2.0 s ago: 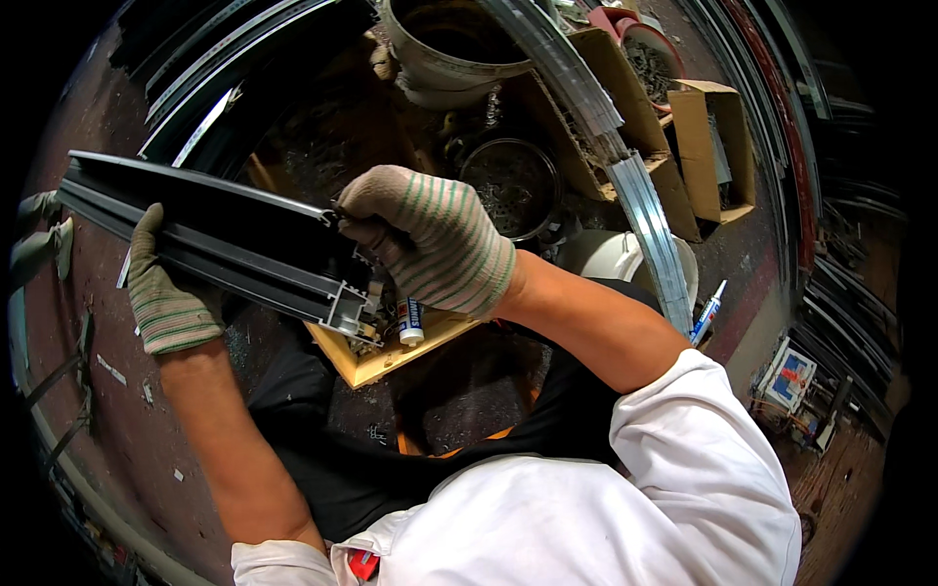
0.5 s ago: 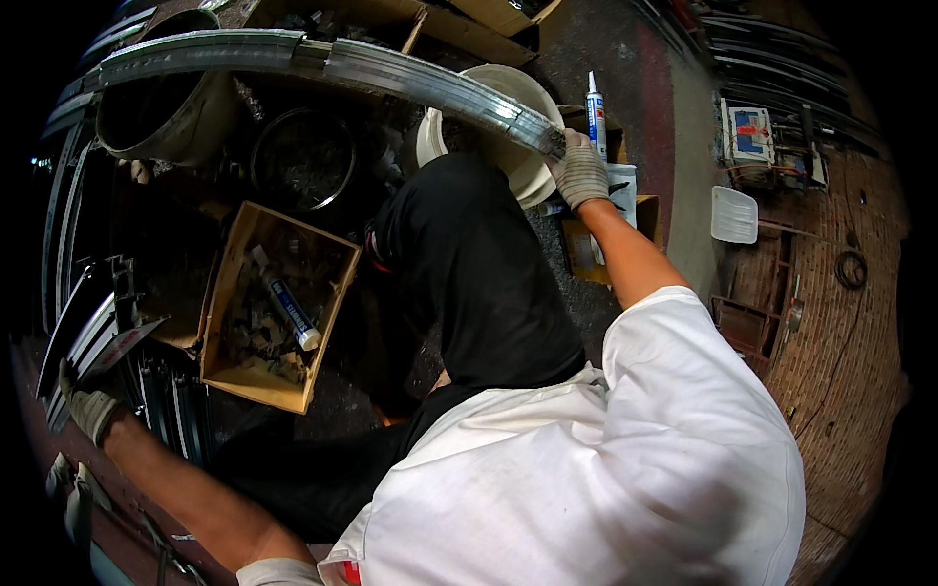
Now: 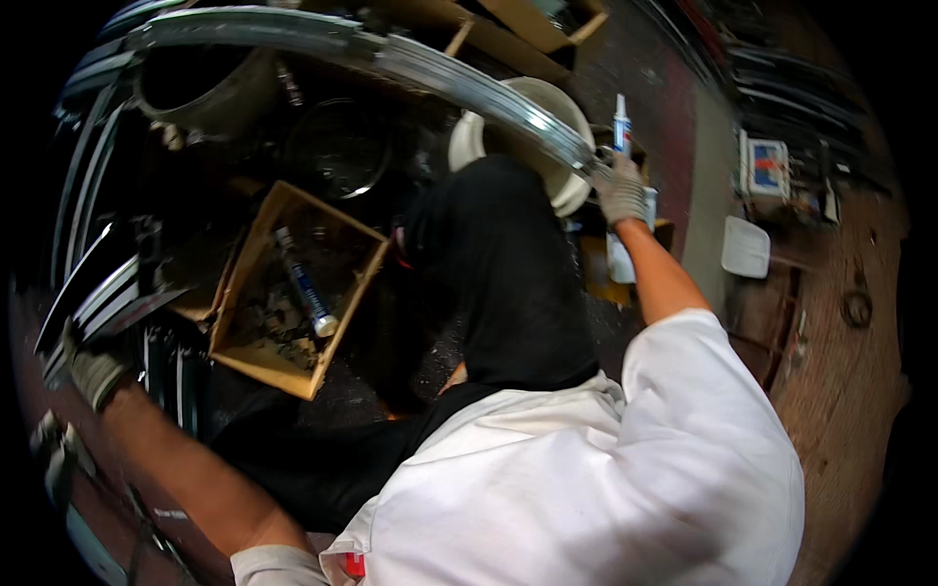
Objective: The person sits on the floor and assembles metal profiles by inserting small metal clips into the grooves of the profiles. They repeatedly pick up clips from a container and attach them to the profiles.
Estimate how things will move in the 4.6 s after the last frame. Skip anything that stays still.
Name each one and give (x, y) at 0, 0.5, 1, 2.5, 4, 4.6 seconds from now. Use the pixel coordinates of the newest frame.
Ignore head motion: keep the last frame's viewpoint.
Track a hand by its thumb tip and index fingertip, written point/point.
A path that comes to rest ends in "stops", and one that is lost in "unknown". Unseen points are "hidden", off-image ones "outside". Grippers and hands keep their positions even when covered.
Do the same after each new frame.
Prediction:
black aluminium profile: (97, 296) (105, 284) (99, 302) (90, 328) (98, 296) (90, 311)
narrow silver corner connector: (598, 166) (364, 77) (163, 235) (135, 261) (178, 186) (168, 196)
wide silver corner connector: hidden hidden hidden hidden (397, 66) (301, 90)
left hand: (78, 319)/(82, 306) (69, 303)/(78, 293) (58, 326)/(65, 307) (54, 349)/(60, 333) (57, 325)/(64, 312) (55, 336)/(62, 322)
right hand: (595, 171)/(612, 154) (382, 91)/(398, 64) (172, 222)/(186, 228) (137, 277)/(170, 269) (397, 63)/(407, 40) (314, 80)/(334, 75)

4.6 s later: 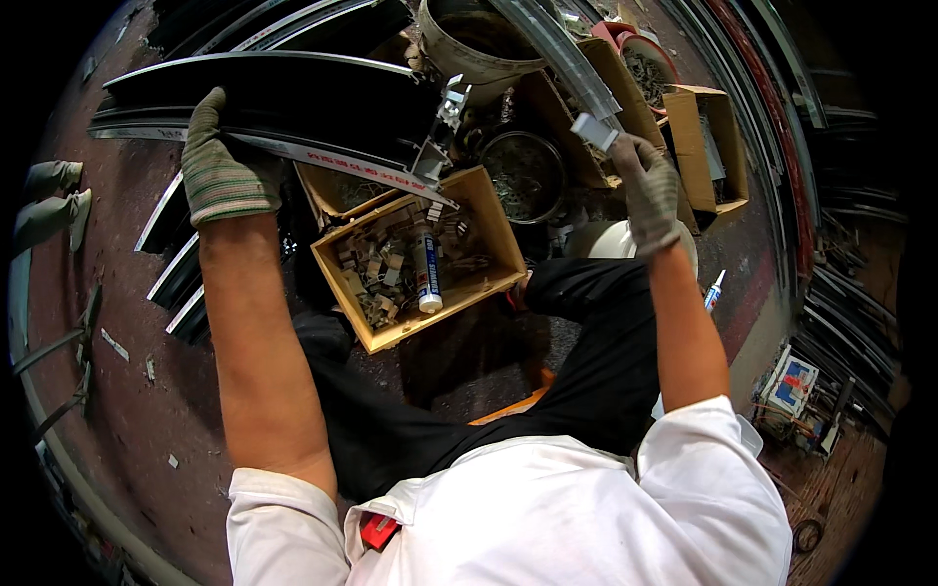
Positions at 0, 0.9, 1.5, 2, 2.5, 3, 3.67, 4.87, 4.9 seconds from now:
black aluminium profile: (278, 108) (251, 112) (253, 117) (230, 130) (218, 168) (224, 188) (214, 192) (222, 149) (219, 151)
narrow silver corner connector: (453, 103) (456, 108) (448, 87) (373, 98) (337, 147) (305, 175) (303, 185) (365, 108) (362, 106)
wide silver corner connector: (594, 132) (453, 178) (433, 143) (356, 147) (319, 225) (284, 259) (285, 270) (351, 164) (349, 163)
left hand: (225, 86)/(232, 86) (206, 99)/(217, 97) (198, 103)/(208, 100) (175, 126)/(185, 122) (168, 146)/(173, 148) (178, 150)/(188, 148) (168, 160)/(185, 154) (167, 145)/(175, 147) (167, 145)/(175, 146)
right hand: (619, 140)/(613, 140) (496, 157)/(464, 184) (450, 213)/(440, 176) (457, 206)/(452, 168) (508, 204)/(520, 203) (492, 206)/(509, 199) (495, 194)/(505, 199) (459, 107)/(455, 112) (455, 112)/(452, 115)

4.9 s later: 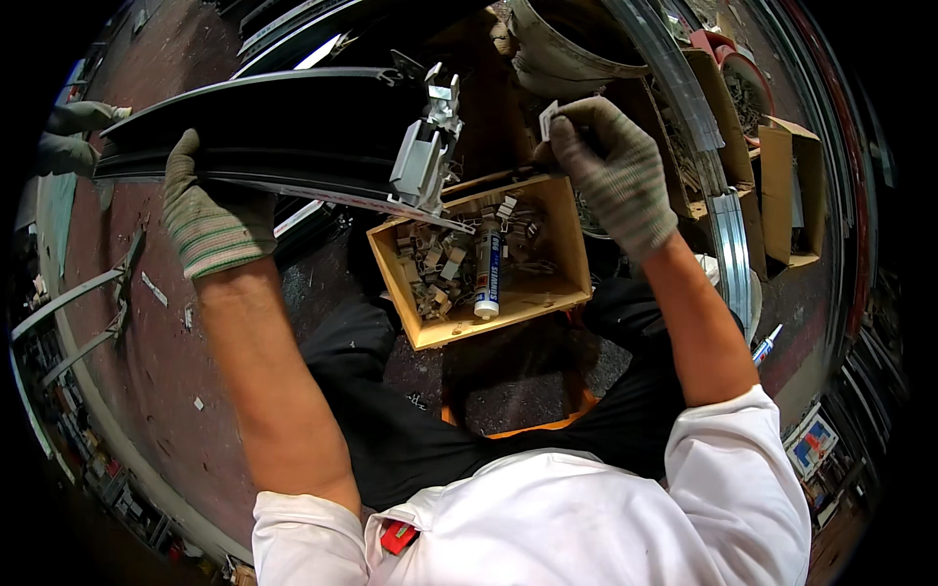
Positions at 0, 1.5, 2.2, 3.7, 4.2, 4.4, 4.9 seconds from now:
black aluminium profile: (264, 133) (280, 121) (282, 124) (245, 131) (218, 155) (208, 151) (219, 140)
narrow silver corner connector: (443, 95) (467, 90) (470, 93) (376, 83) (300, 93) (289, 92) (311, 89)
wide silver corner connector: (421, 161) (449, 150) (456, 151) (356, 131) (271, 161) (256, 163) (267, 171)
small flat metal clip: (548, 120) (489, 201) (479, 198) (413, 187) (354, 212) (346, 217) (363, 230)
left hand: (198, 130)/(211, 125) (213, 111)/(217, 113) (216, 115)/(216, 119) (185, 138)/(193, 140) (163, 170)/(176, 161) (161, 170)/(177, 162) (180, 149)/(200, 144)
right hand: (557, 128)/(552, 129) (512, 208)/(510, 189) (497, 212)/(507, 198) (575, 116)/(583, 121) (624, 221)/(634, 235) (618, 217)/(632, 231) (626, 225)/(633, 232)

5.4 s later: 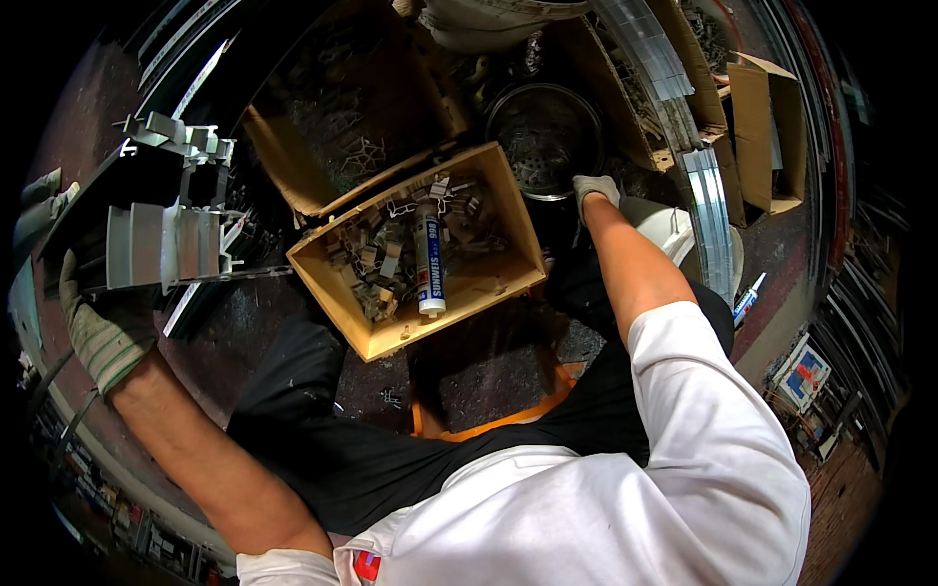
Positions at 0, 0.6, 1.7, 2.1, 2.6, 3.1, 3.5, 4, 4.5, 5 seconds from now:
black aluminium profile: (110, 220) (114, 180) (139, 197) (148, 178) (159, 181) (180, 176) (256, 112) (94, 267) (293, 254) (184, 237)
narrow silver corner connector: (182, 138) (239, 58) hidden hidden (347, 57) (578, 51) (699, 19) hidden hidden hidden
wide silver corner connector: (164, 245) (202, 151) (287, 110) (294, 105) (326, 127) (543, 181) (669, 120) hidden hidden hidden
perforated steel steamer pot: (544, 141) (571, 144) (463, 244) (471, 227) (457, 240) stops
small flat metal clip: (276, 270) (333, 212) (381, 210) (386, 207) (412, 224) (571, 270) (698, 227) hidden hidden hidden
left hand: (77, 251)/(97, 231) (73, 240)/(86, 217) (72, 242)/(85, 219) (79, 231)/(93, 205) (84, 224)/(101, 198) (112, 207)/(171, 131) (147, 190)/(254, 110) (59, 417)/(65, 313) (265, 226)/(313, 184) (145, 229)/(135, 195)
right hand: (574, 180)/(591, 188) (587, 178)/(586, 180) (531, 256)/(527, 255) (518, 261)/(513, 262) (503, 275)/(533, 264) (210, 255)/(246, 178) (266, 178)/(321, 116) unknown

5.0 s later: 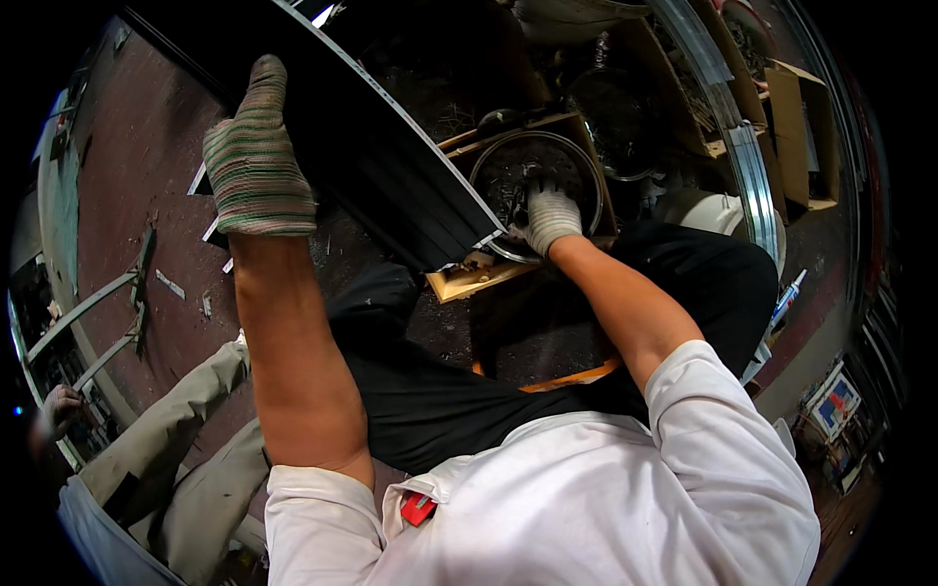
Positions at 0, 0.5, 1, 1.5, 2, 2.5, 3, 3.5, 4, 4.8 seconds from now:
black aluminium profile: (315, 117) (349, 106) (350, 90) (346, 84) (309, 79) (336, 97) (320, 126) (305, 136) (315, 122) (329, 109)
small flat metal clip: hidden hidden hidden hidden hidden hidden (554, 155) (556, 113) (562, 97) (549, 85)
left hand: (281, 99)/(275, 73) (284, 89)/(280, 96) (282, 62)/(300, 83) (288, 68)/(300, 88) (283, 72)/(296, 95) (273, 62)/(292, 71) (222, 82)/(239, 88) (215, 88)/(232, 89) (229, 72)/(242, 82) (226, 67)/(242, 74)
right hand: (522, 221)/(533, 190) (553, 233)/(549, 227) (548, 209)/(542, 191) (523, 226)/(515, 208) (507, 233)/(501, 215) (534, 209)/(543, 199) (580, 142)/(582, 139) (574, 101)/(558, 79) (591, 101)/(572, 66) (598, 68)/(575, 70)

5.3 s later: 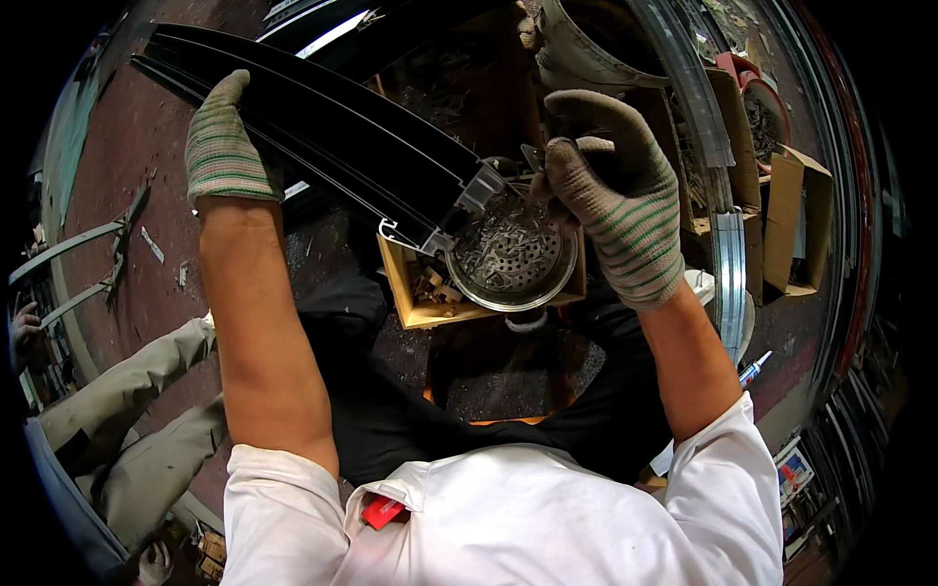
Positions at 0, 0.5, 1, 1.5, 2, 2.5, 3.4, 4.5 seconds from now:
black aluminium profile: (322, 129) (319, 130) (320, 129) (314, 123) (319, 120) (322, 121) (316, 113) (287, 76)
small flat metal clip: (533, 157) (508, 171) (508, 178) (445, 200) (439, 219) (438, 225) hidden hidden
left hand: (244, 64)/(254, 76) (239, 72)/(253, 79) (241, 77)/(249, 85) (235, 85)/(241, 98) (239, 81)/(243, 96) (239, 72)/(234, 104) (245, 82)/(242, 97) (227, 84)/(228, 87)
right hand: (556, 154)/(553, 106) (499, 198)/(503, 146) (509, 189)/(531, 172) (474, 217)/(474, 197) (457, 246)/(455, 214) (457, 246)/(455, 222) (433, 231)/(434, 217) (756, 357)/(759, 356)

